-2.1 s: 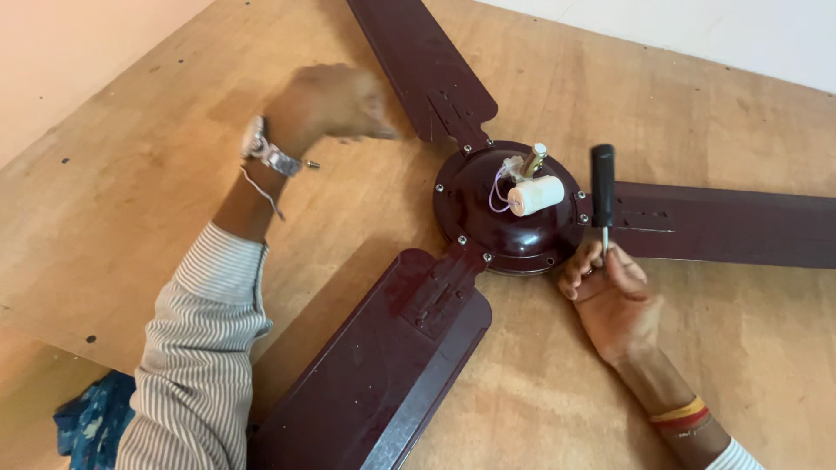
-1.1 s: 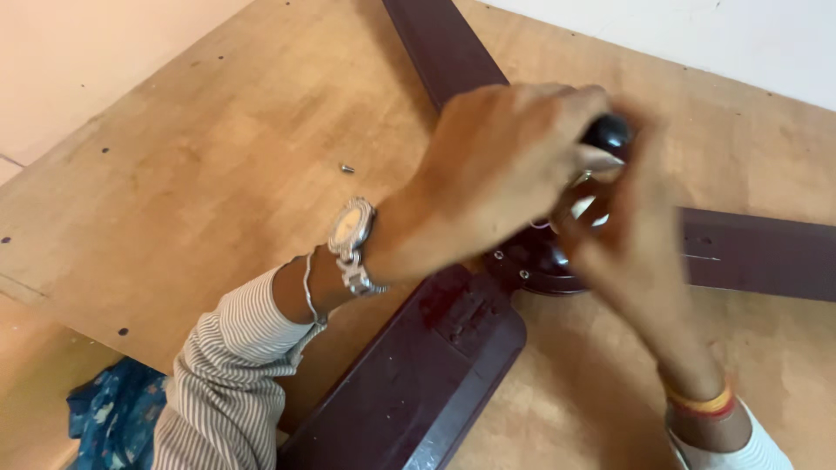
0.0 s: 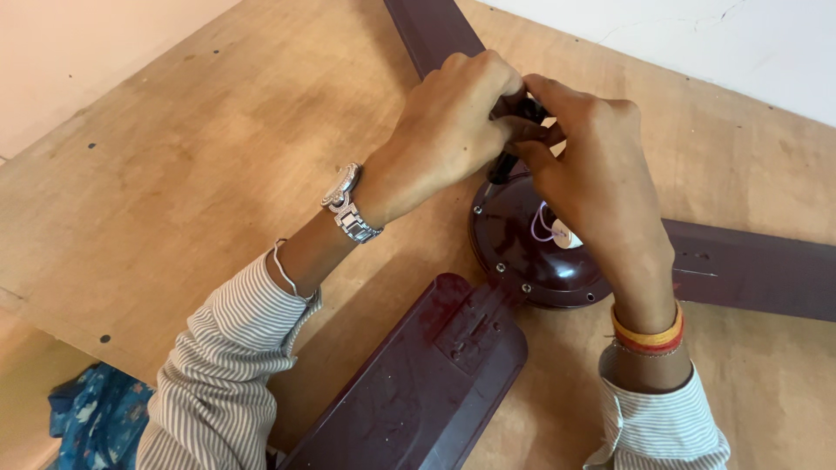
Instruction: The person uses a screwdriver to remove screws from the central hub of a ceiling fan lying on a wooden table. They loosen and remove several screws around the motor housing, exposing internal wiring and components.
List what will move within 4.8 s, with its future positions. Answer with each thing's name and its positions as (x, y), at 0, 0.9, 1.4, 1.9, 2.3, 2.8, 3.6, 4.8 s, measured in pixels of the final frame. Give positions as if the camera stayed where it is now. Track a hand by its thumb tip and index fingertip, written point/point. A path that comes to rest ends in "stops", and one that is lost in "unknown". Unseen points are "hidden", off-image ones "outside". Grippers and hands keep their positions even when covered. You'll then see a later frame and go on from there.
black-handled screwdriver: (511, 154) (511, 159) (508, 159) (502, 163) (493, 164) (490, 172) (503, 166) (520, 156)
left hand: (523, 120)/(511, 106) (520, 130)/(506, 108) (461, 134)/(478, 132) (480, 189)/(495, 192) (473, 189)/(493, 191) (487, 172)/(510, 158) (476, 166)/(523, 149) (498, 175)/(524, 157)
right hand: (523, 140)/(520, 84) (518, 146)/(522, 90) (501, 134)/(518, 102) (503, 134)/(516, 117) (517, 150)/(488, 123) (463, 161)/(464, 123) (497, 128)/(519, 110) (527, 125)/(539, 101)

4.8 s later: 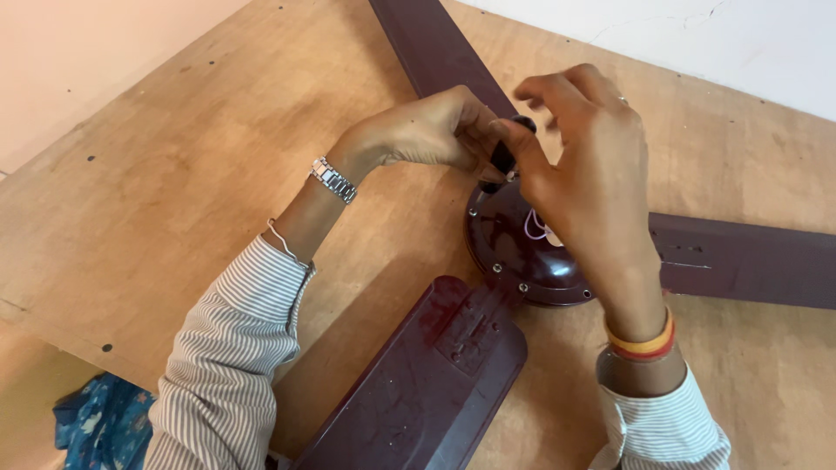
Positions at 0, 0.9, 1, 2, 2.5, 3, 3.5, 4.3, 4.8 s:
left hand: (486, 175)/(511, 158) (490, 173)/(510, 159) (495, 177)/(512, 160) (493, 182)/(507, 166) (488, 180)/(501, 167) (486, 184)/(497, 170) (491, 189)/(508, 172) (495, 189)/(504, 177) (498, 192)/(503, 180)
right hand: (507, 125)/(517, 101) (504, 139)/(507, 100) (515, 124)/(523, 111) (518, 146)/(502, 117) (504, 150)/(491, 126) (502, 160)/(475, 141) (504, 149)/(494, 119) (484, 131)/(517, 116) (506, 123)/(522, 111)

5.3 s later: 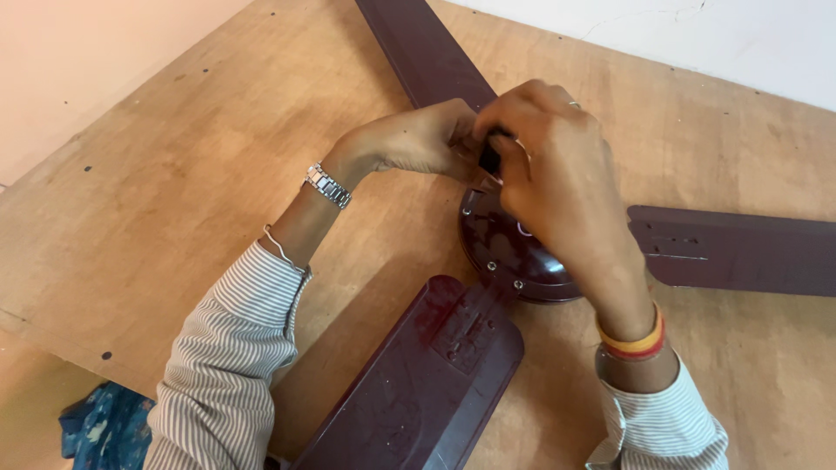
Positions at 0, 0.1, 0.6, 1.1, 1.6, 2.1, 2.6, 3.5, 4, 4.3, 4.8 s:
left hand: (485, 188)/(500, 174) (487, 186)/(478, 175) (489, 184)/(491, 175) (491, 186)/(498, 171) (487, 181)/(500, 165) (485, 183)/(495, 172) (491, 185)/(497, 176) (491, 192)/(507, 174) (489, 189)/(500, 173) (488, 192)/(488, 180) (491, 188)/(499, 180)
right hand: (493, 138)/(484, 121) (487, 149)/(481, 131) (478, 134)/(506, 105) (490, 137)/(504, 115) (484, 132)/(497, 111) (495, 144)/(482, 131) (498, 152)/(487, 126) (498, 154)/(488, 120) (491, 147)/(498, 110) (499, 158)/(489, 130) (493, 161)/(495, 115)

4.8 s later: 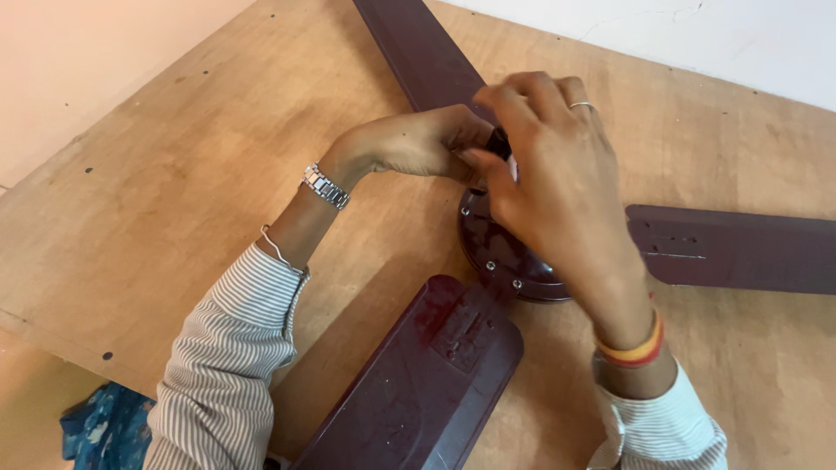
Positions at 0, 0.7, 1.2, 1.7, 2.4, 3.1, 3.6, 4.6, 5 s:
black-handled screwdriver: (492, 151) (483, 163) (488, 155) (486, 153) (524, 144) (532, 145) (532, 142) (580, 125) (692, 97)
small silver screw: (465, 210) (461, 213) (462, 213) (461, 214) (460, 211) hidden hidden (333, 178) (329, 175)
left hand: (486, 184)/(493, 176) (480, 186)/(484, 176) (477, 183)/(488, 173) (476, 185)/(488, 167) (452, 220)/(457, 200) (467, 202)/(458, 191) (348, 165)/(343, 158) (325, 163)/(329, 149) (380, 170)/(385, 149)
right hand: (485, 157)/(486, 111) (493, 168)/(472, 148) (488, 156)/(490, 120) (457, 158)/(477, 113) (536, 115)/(541, 96) (541, 118)/(550, 93) (541, 114)/(552, 88) (606, 89)/(618, 66) (734, 54)/(755, 40)

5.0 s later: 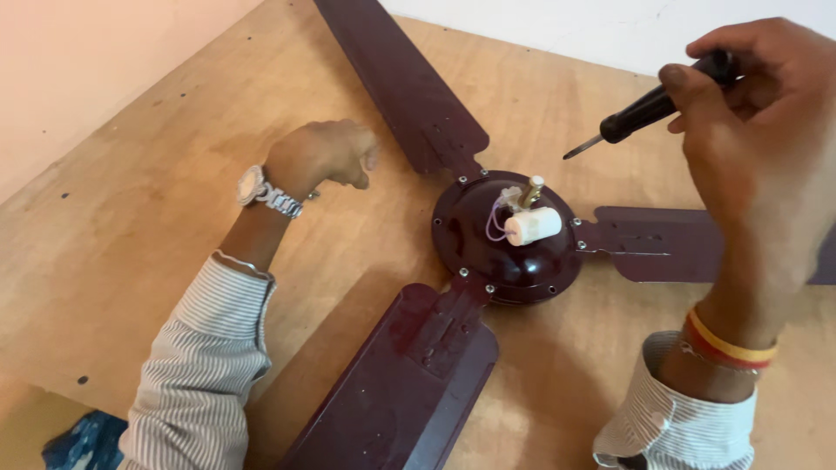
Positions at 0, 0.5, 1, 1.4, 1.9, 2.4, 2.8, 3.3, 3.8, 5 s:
black-handled screwdriver: (643, 112) (655, 111) (600, 118) (577, 128) (568, 132) (566, 133) (565, 132) (560, 126) (565, 119) (552, 117)
left hand: (360, 185)/(364, 164) (547, 175)/(547, 193) (540, 156)/(507, 190) (549, 172)/(513, 189) (551, 172)/(511, 188) (550, 171)/(512, 188) (539, 155)/(526, 184) (539, 111)/(547, 147) (541, 101)/(556, 158) (540, 129)/(552, 139)
right hand: (676, 74)/(693, 61) (684, 58)/(711, 39) (608, 77)/(626, 64) (577, 95)/(592, 85) (572, 105)/(588, 92) (564, 108)/(579, 95) (567, 97)/(584, 95) (566, 87)/(574, 82) (575, 85)/(576, 81) (557, 75)/(572, 70)

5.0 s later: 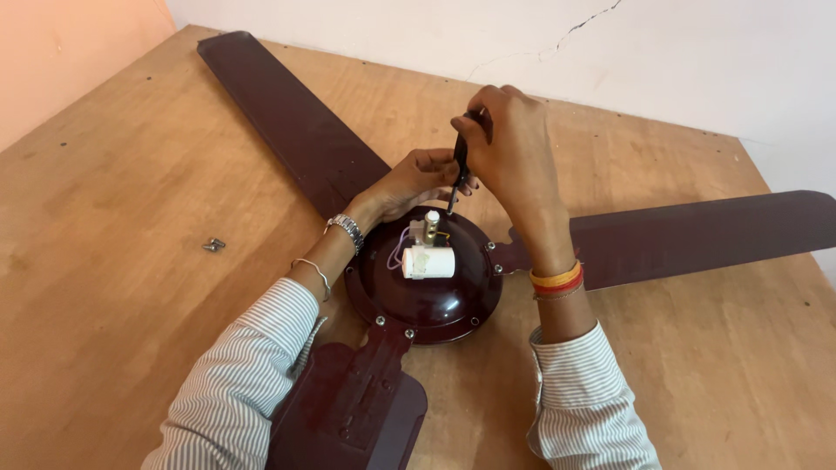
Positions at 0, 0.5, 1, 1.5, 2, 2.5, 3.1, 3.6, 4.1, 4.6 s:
right hand: (459, 119)/(472, 114) (451, 122)/(460, 109) (458, 126)/(470, 119) (450, 134)/(473, 111) (469, 132)/(477, 95) (468, 130)/(456, 99) (446, 136)/(465, 109) (437, 138)/(453, 119) (446, 138)/(465, 90) (450, 138)/(461, 91)

